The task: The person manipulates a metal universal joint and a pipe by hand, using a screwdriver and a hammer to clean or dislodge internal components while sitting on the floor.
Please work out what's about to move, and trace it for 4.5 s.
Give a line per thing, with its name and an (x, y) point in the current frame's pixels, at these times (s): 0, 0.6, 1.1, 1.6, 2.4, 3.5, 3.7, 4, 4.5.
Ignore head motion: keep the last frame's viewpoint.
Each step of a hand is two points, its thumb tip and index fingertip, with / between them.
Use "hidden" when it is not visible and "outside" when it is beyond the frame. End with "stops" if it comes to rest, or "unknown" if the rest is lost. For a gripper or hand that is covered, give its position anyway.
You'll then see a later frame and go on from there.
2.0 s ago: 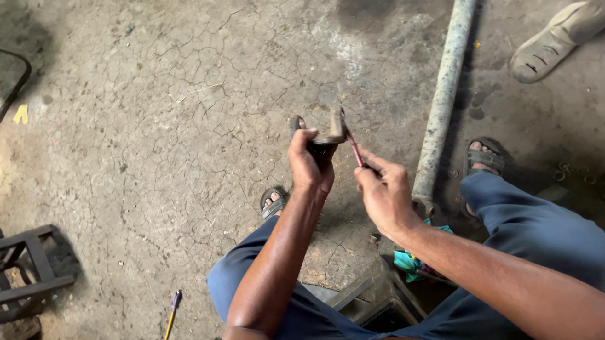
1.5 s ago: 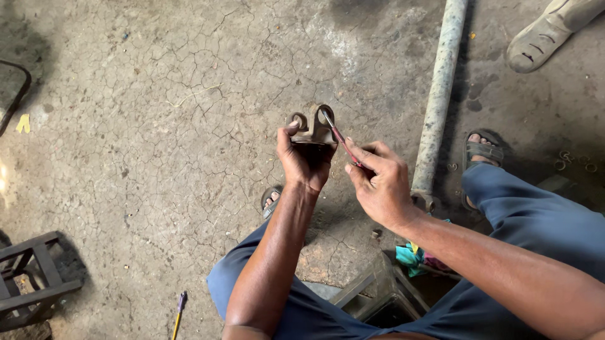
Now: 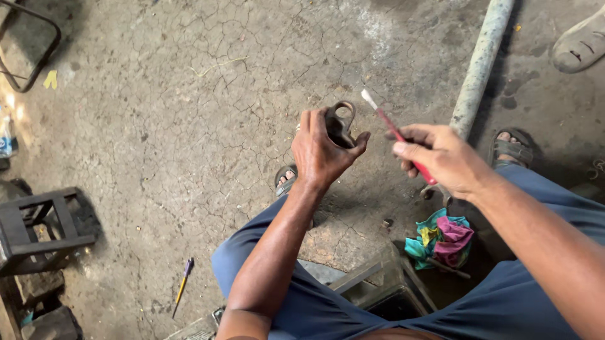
rusty metal universal joint yoke: (339, 125) (324, 127) (314, 141) (311, 137) (305, 160) (318, 138) (357, 147) (365, 149) (387, 164)
red-handled screwdriver: (399, 136) (393, 145) (385, 156) (378, 150) (386, 164) (383, 129) (376, 129) stops
left hand: (365, 138)/(329, 113) (345, 134)/(316, 111) (328, 151)/(330, 106) (326, 142)/(323, 102) (316, 168)/(333, 127) (337, 144)/(319, 117) (372, 155)/(350, 124) (379, 174)/(351, 134) (394, 193)/(392, 179)
right hand: (398, 149)/(390, 143) (398, 157)/(385, 147) (401, 154)/(376, 152) (393, 157)/(371, 143) (406, 169)/(380, 153) (384, 141)/(378, 148) (378, 137)/(374, 148) (384, 142)/(381, 149) (386, 144)/(383, 154)

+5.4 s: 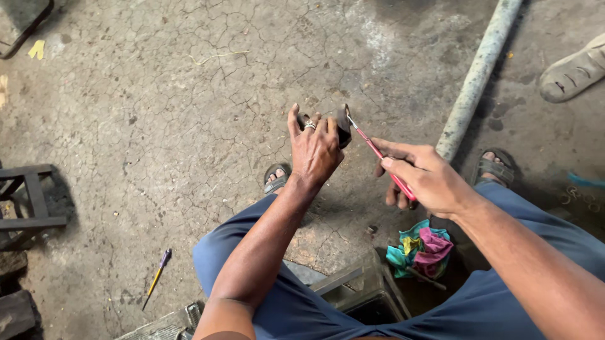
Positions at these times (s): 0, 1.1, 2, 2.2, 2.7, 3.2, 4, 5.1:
rusty metal universal joint yoke: (333, 127) (328, 202) (361, 216) stops
red-handled screwdriver: (380, 156) (401, 150) (404, 114) (410, 150) (419, 116) (431, 140) (420, 148) (365, 204)
long grey metal drive shaft pipe: (473, 90) (473, 90) (473, 90) (473, 90) (444, 39) (387, 79) (367, 104) (370, 92)
left hand: (333, 146)/(329, 123) (334, 210)/(320, 204) (371, 198)/(365, 194) (399, 183)/(381, 177) (397, 163)/(388, 160) (366, 85)/(392, 97) (391, 116)/(411, 136) (402, 131)/(411, 150)
right hand: (387, 163)/(372, 142) (403, 154)/(390, 146) (424, 136)/(411, 112) (430, 176)/(408, 141) (440, 141)/(421, 111) (435, 158)/(433, 132) (438, 174)/(437, 145) (358, 210)/(351, 215)

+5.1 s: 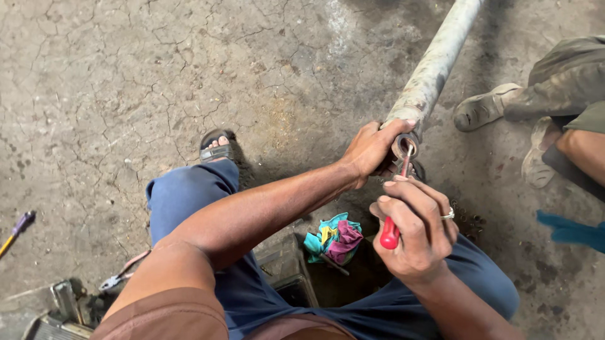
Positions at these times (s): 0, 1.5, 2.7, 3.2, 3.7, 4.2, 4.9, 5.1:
red-handled screwdriver: (400, 189) (412, 105) (408, 110) (442, 118) (410, 105) (408, 106) (402, 121) (413, 133)
long grey metal drive shaft pipe: (437, 64) (442, 70) (403, 123) (417, 99) (407, 111) (406, 110) (420, 99) (423, 96)
left hand: (409, 122)/(401, 145) (386, 125)/(381, 141) (391, 143)/(374, 140) (381, 131)/(375, 143) (384, 135)/(375, 144) (385, 137)/(374, 143) (381, 142)/(369, 144) (375, 134)/(369, 141)
right hand: (378, 195)/(388, 198) (425, 92)/(443, 59) (411, 85)/(414, 64) (456, 84)/(455, 82) (425, 71)/(423, 66) (419, 68)/(417, 59) (404, 94)/(416, 78) (420, 108)/(435, 101)

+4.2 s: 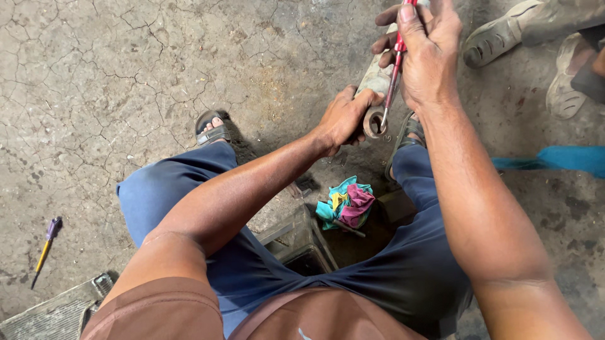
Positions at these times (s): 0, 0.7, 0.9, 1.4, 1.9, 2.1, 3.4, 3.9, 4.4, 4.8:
red-handled screwdriver: (399, 55) (396, 73) (410, 85) (405, 88) (386, 137) (372, 146) (317, 110) (361, 53) (385, 77) (409, 93)
long grey metal drive shaft pipe: (382, 64) (392, 49) (393, 45) (387, 30) (397, 28) (398, 27) (416, 39) (408, 21) (385, 59) (380, 56)
left hand: (378, 95)/(369, 103) (374, 101)/(364, 105) (367, 92)/(363, 101) (343, 72)/(360, 104) (352, 69)/(368, 101) (354, 73)/(367, 100) (354, 89)/(330, 89) (357, 95)/(356, 108) (368, 106)/(358, 110) (356, 94)/(349, 103)
right hand: (407, 5)/outside (395, 40)/(408, 17) (416, 54)/(434, 43) (427, 68)/(442, 70) (375, 145)/(402, 142) (348, 157)/(367, 147) (293, 107)/(280, 81) (339, 53)/(359, 7) (360, 70)/(391, 11) (401, 74)/(450, 60)

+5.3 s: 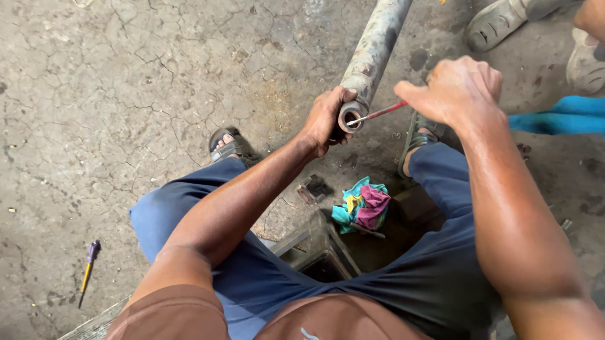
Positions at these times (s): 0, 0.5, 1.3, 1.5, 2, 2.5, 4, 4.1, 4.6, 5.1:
red-handled screwdriver: (402, 104) (396, 126) (343, 141) (328, 133) (502, 47) (444, 29) (388, 50) (426, 10) (476, 101) (356, 188)
long grey metal drive shaft pipe: (372, 53) (372, 44) (374, 37) (381, 36) (397, 12) (381, 1) (367, 45) (365, 42) (361, 13) (368, 12)
left hand: (350, 91)/(353, 107) (340, 85)/(354, 110) (338, 79)/(359, 104) (350, 82)/(365, 105) (359, 87)/(376, 106) (338, 54)/(379, 79) (351, 72)/(372, 106) (342, 67)/(371, 105) (324, 62)/(371, 71) (342, 65)/(371, 89)
right hand: (397, 91)/(436, 92) (397, 138)/(401, 127) (294, 175)/(296, 165) (251, 164)/(269, 160) outside (415, 13)/(421, 23) (366, 42)/(389, 58) (400, 12)/(407, 30) (595, 121)/(550, 92) (341, 221)/(337, 187)

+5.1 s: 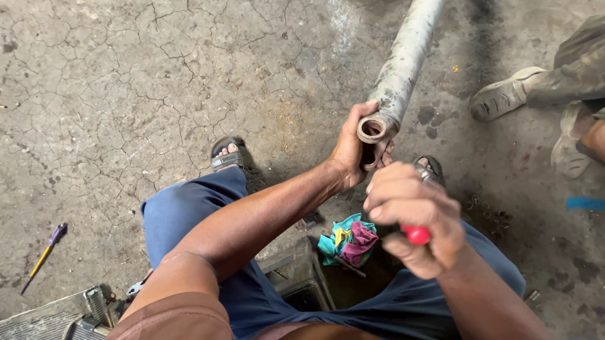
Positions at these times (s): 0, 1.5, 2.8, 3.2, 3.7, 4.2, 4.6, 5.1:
red-handled screwdriver: (405, 215) (375, 176) (434, 167) (405, 182) (371, 173) (382, 186) (427, 168) (441, 137)
long grey metal drive shaft pipe: (403, 62) (414, 67) (409, 62) (409, 64) (434, 73) (429, 75) (406, 65) (400, 64)
left hand: (369, 102)/(389, 129) (383, 115)/(392, 149) (369, 106)/(385, 140) (369, 107)/(382, 140) (396, 159)/(398, 135) (416, 158)/(412, 127) (368, 102)/(380, 136) (359, 101)/(381, 131)
right hand: (388, 244)/(382, 211) (308, 216)/(319, 211) (470, 224)/(455, 209) (403, 230)/(407, 224) (298, 171)/(339, 164) (316, 199)/(345, 209) (443, 219)/(437, 205) (464, 132)/(474, 118)

